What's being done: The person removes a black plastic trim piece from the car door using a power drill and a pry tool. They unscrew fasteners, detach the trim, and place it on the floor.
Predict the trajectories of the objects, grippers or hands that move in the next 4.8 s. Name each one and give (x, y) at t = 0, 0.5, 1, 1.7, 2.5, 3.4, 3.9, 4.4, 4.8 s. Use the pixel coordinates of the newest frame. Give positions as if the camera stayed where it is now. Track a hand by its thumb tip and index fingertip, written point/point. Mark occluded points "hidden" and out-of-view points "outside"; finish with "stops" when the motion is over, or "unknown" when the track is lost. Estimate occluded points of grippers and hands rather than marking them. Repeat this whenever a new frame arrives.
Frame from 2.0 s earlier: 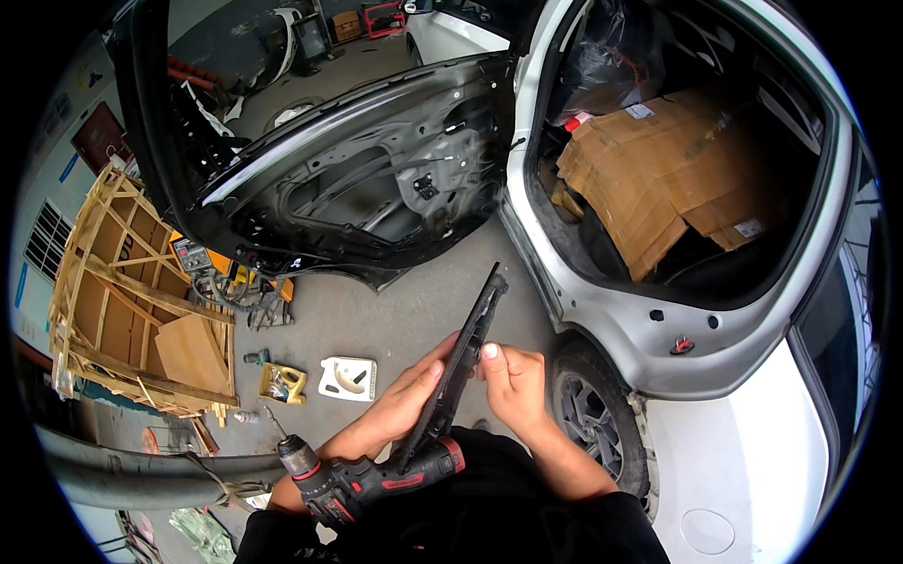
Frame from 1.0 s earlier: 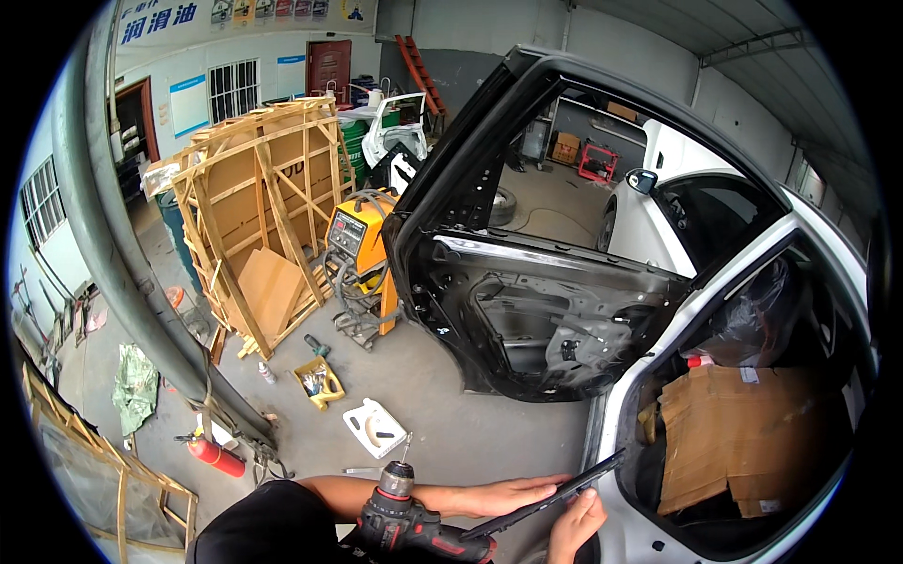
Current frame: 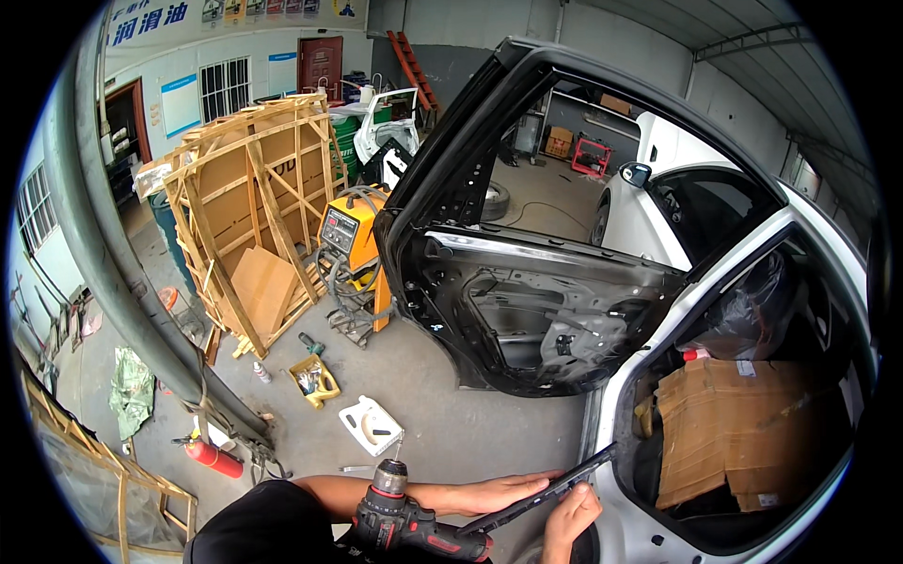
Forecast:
black triangular plastic trim piece: (545, 493) (541, 497) (527, 494) (516, 484) (512, 479) (512, 485) stops
left hand: (544, 480)/(562, 477) (543, 482)/(561, 476) (527, 486)/(544, 481) (527, 467)/(538, 474) (510, 439)/(543, 461) (520, 453)/(538, 484) (527, 461)/(542, 484) stops
right hand: (581, 483)/(566, 498) (567, 489)/(565, 501) (553, 489)/(549, 501) (572, 485)/(563, 492) (528, 518)/(516, 521) (508, 542)/(518, 539) (510, 530)/(524, 533) (509, 529)/(522, 531) (503, 525)/(513, 530)

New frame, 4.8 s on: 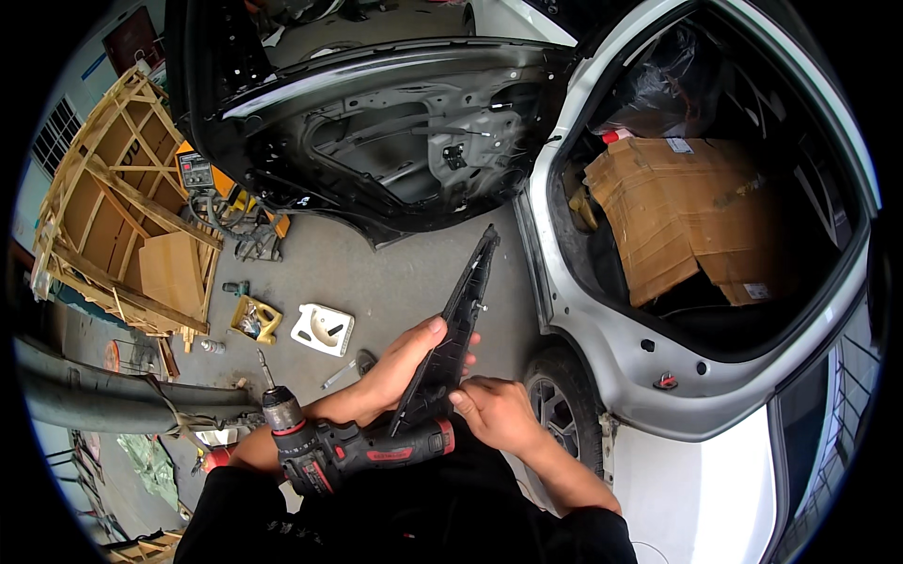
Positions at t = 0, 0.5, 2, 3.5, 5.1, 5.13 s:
black triangular plastic trim piece: (446, 350) (439, 350) (418, 359) (191, 326) stops
black and red cordless drill: (339, 450) (337, 452) (321, 468) (188, 437) (176, 430) (175, 430)
left hand: (436, 315)/(472, 333) (430, 317)/(467, 333) (402, 328)/(432, 336) (174, 311)/(198, 298) (179, 319)/(203, 301) (179, 319)/(202, 300)
right hand: (453, 398)/(469, 399) (451, 393)/(470, 398) (431, 399)/(446, 404) (221, 361)/(220, 356) (204, 373)/(211, 372) (203, 373)/(211, 373)

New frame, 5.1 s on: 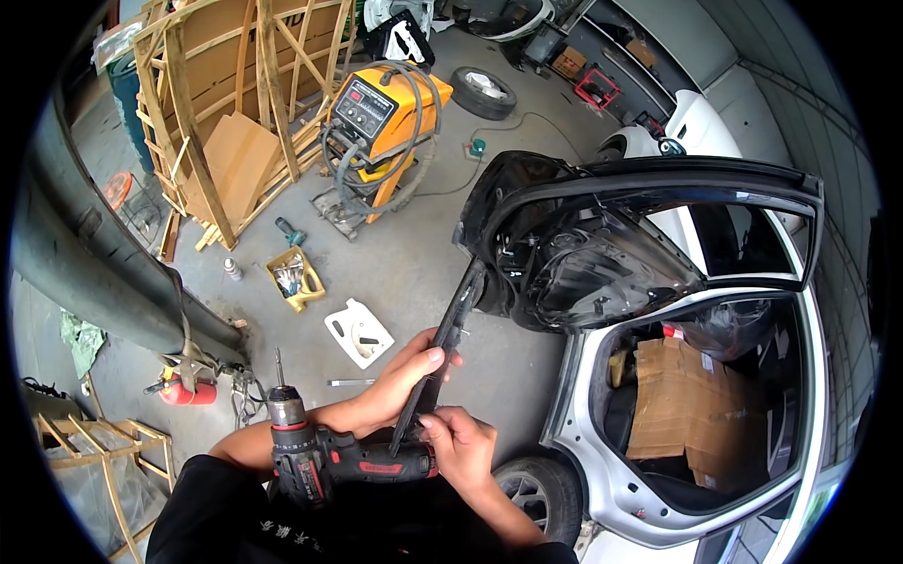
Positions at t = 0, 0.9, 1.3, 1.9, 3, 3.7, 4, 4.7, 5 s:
black triangular plastic trim piece: (437, 360) (434, 361) (433, 358) (434, 362) (373, 355) (282, 439) (296, 377) (311, 322) (309, 328)
black and red cordless drill: (325, 458) (327, 457) (327, 451) (325, 448) (308, 447) (392, 412) (412, 389) (408, 389) (405, 387)
left hand: (439, 352)/(455, 338) (441, 362)/(456, 339) (439, 357)/(453, 335) (441, 357)/(455, 334) (353, 327)/(383, 314) (273, 414)/(279, 423) (296, 355)/(298, 370) (313, 306)/(314, 314) (311, 309)/(304, 316)
right hand: (422, 417)/(432, 420) (420, 421)/(423, 435) (420, 409)/(427, 425) (428, 407)/(426, 421) (355, 474)/(351, 432) (398, 446)/(410, 445) (414, 407)/(428, 414) stops

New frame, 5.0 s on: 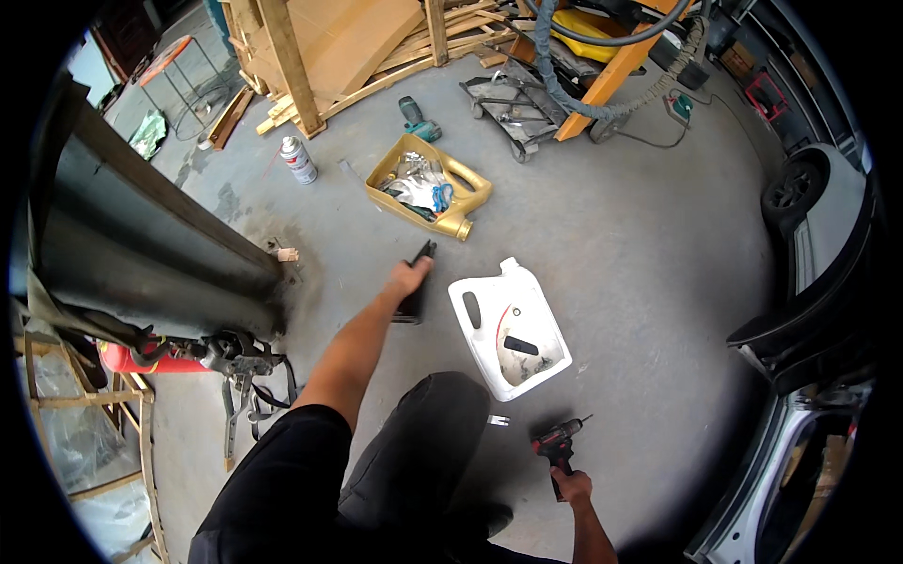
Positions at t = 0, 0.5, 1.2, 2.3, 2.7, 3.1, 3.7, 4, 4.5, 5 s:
black triangular plastic trim piece: (413, 293) (391, 258) (479, 289) (539, 393) (562, 394) (575, 399) (566, 393) (568, 391) (565, 388) (561, 382)
black and red cordless drill: (557, 446) (542, 452) (560, 450) (631, 482) stops
left hand: (425, 259)/(410, 268) (397, 236)/(384, 233) (499, 256)/(500, 272) (543, 340)/(553, 376) (563, 345)/(580, 360) (571, 351)/(587, 359) (559, 345)/(566, 354) (564, 347)/(569, 365) (561, 353)/(563, 369) (556, 349)/(558, 365)
right hand: (552, 469)/(566, 483) (531, 483)/(539, 491) (559, 454)/(568, 446) (573, 397)/(575, 389) (578, 414)/(581, 403) (561, 422)/(566, 411) (550, 420)/(555, 413) (545, 419)/(547, 417) (544, 411)/(540, 418) (545, 405)/(535, 415)

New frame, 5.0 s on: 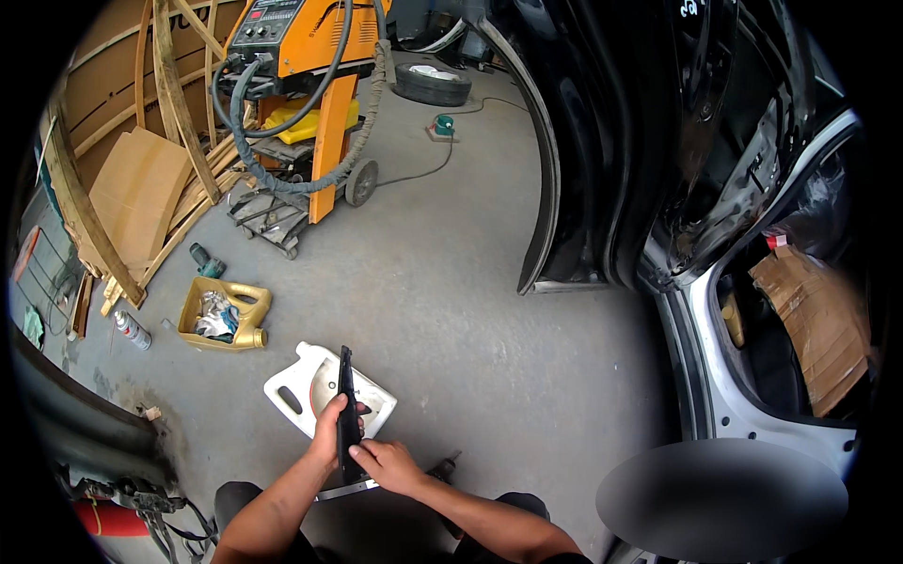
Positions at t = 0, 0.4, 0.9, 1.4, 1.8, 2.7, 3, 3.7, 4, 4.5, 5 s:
black triangular plastic trim piece: (347, 420) (345, 428) (354, 420) (325, 409) (335, 395) stops
flat metal pry tool: (347, 489) (347, 489) (347, 489) (347, 489) (347, 489) (383, 459) (397, 447) hidden hidden hidden (525, 387)
left hand: (341, 396)/(360, 409) (343, 397)/(359, 411) (344, 411)/(330, 415) (371, 426)/(359, 416) (365, 425)/(360, 414) (276, 376)/(279, 370) (324, 387)/(333, 391) outside unknown
right hand: (354, 447)/(363, 460) (357, 446)/(367, 458) (371, 427)/(369, 427) (352, 409)/(352, 412) (355, 423)/(361, 419) (329, 493)/(331, 490) (375, 429)/(378, 437) (545, 307)/(541, 318) (566, 267)/(558, 290) (574, 273)/(563, 287) (588, 293)/(581, 306)

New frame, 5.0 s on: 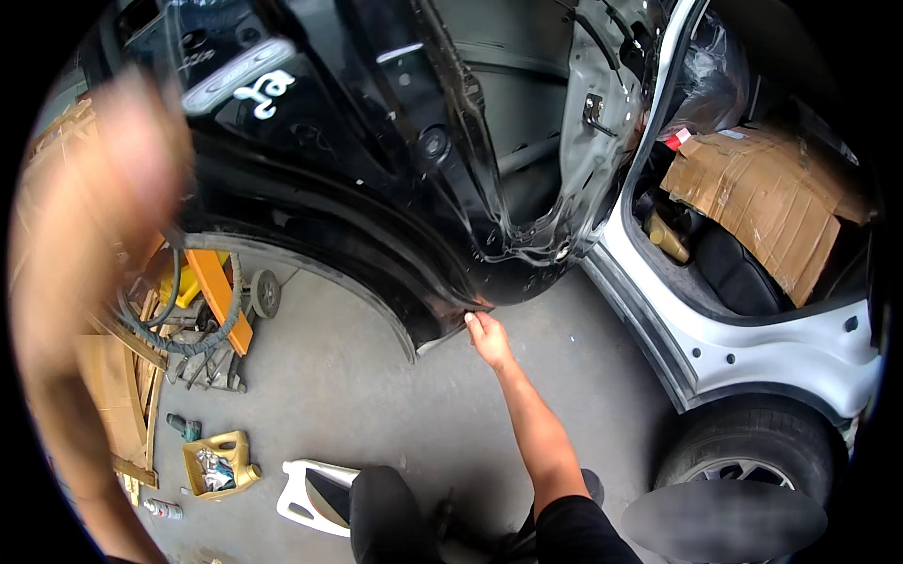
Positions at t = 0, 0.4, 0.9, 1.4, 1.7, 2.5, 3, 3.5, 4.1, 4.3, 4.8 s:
flat metal pry tool: (381, 501) (451, 515) (469, 347) (480, 332) (482, 324) hidden hidden (463, 417) (495, 373) (498, 365) (469, 376)
left hand: (315, 252)/(306, 266) (454, 486)/(458, 488) (459, 369)/(454, 363) (468, 350)/(463, 348) (470, 348)/(464, 346) (474, 345)/(459, 338) (480, 345)/(465, 345) (474, 351)/(463, 345) (479, 325)/(490, 338) (475, 323)/(489, 334) (477, 320)/(479, 338)
right hand: (499, 320)/(501, 331) (480, 321)/(486, 326) (478, 322)/(484, 323) (476, 324)/(482, 322) (476, 325)/(481, 324) (476, 326)/(480, 321) (477, 326)/(485, 327) stops

